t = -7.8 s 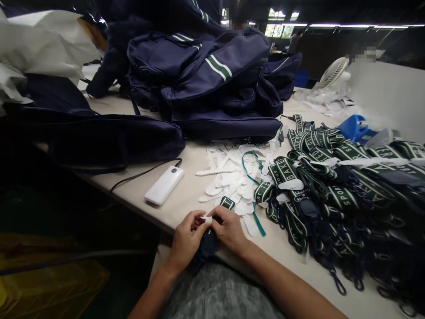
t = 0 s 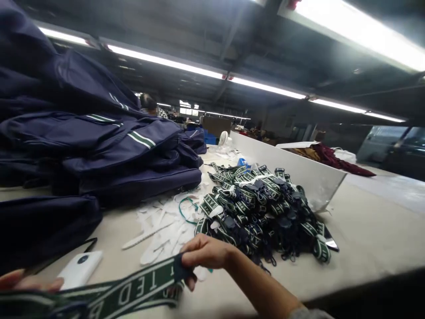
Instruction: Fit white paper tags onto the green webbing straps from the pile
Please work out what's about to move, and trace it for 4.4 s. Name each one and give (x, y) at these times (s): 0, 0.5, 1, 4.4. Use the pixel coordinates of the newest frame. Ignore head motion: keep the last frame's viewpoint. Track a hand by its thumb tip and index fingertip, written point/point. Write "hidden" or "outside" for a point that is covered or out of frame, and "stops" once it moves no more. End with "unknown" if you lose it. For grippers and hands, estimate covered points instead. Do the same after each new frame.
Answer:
green lettered webbing strap: (113, 295) (71, 274) (95, 237) outside
right hand: (186, 262)/(183, 274) (182, 271)/(183, 279) (167, 274)/(165, 277) outside

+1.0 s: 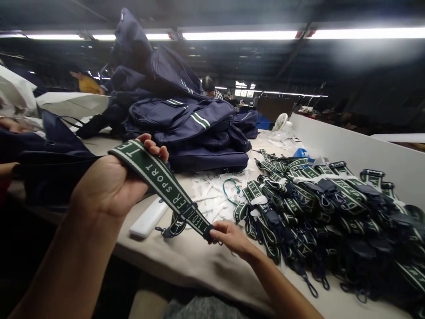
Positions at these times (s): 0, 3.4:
green lettered webbing strap: (166, 189) (160, 246)
left hand: (140, 148)/(143, 138) (162, 241)/(162, 223)
right hand: (209, 235)/(207, 236) (167, 249)/(168, 244)

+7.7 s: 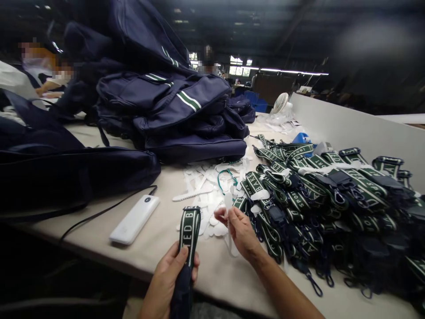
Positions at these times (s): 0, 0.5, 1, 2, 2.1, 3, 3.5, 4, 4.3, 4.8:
green lettered webbing strap: (187, 250) (192, 244) (196, 239) (183, 248) (186, 247) (197, 250) (197, 271) (195, 276) stops
white paper tag: (230, 222) (208, 232) (183, 245) (174, 242) (177, 243) (192, 272) (186, 263) (186, 260) (189, 258) (191, 259)

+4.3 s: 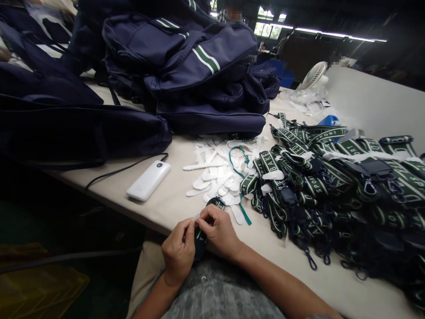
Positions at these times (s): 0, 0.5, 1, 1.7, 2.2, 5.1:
green lettered webbing strap: (202, 232) (202, 234) (199, 237) (200, 232) (189, 232) (162, 37)
white paper tag: (197, 218) (199, 220) (195, 225) (197, 226) (184, 229) (159, 33)
navy bag with green and white stripes: (205, 65) (205, 65) (205, 65) (205, 65) (205, 65) (213, 72)
left hand: (193, 225)/(196, 223) (193, 232)/(200, 225) (195, 223)/(191, 228) (195, 225)/(192, 231) (177, 222)/(174, 225) unknown
right hand: (199, 219)/(201, 225) (202, 221)/(204, 225) (200, 222)/(202, 227) (195, 227)/(202, 237) (193, 223)/(199, 235) (243, 56)/(241, 67)

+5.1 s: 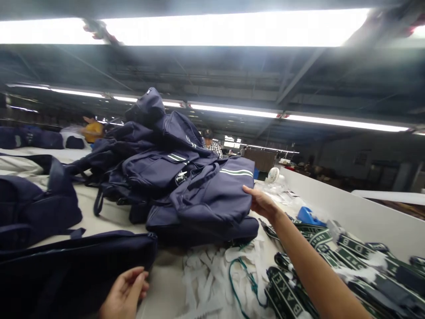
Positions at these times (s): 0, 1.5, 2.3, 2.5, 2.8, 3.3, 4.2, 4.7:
green lettered webbing strap: (181, 177) (181, 177) (189, 205) (190, 206) (187, 205) (205, 193) hidden hidden
white paper tag: (180, 175) (180, 175) hidden hidden hidden (203, 188) hidden hidden
navy bag with green and white stripes: (216, 195) (225, 253) (223, 251) (222, 250) (223, 250) (226, 245) (234, 249) (238, 246)
right hand: (239, 188)/(237, 193) (251, 232)/(248, 232) (246, 233)/(244, 230) (246, 233)/(244, 231) (247, 233)/(244, 230) (257, 227)/(255, 223) (260, 227)/(256, 223) (252, 234)/(256, 230)

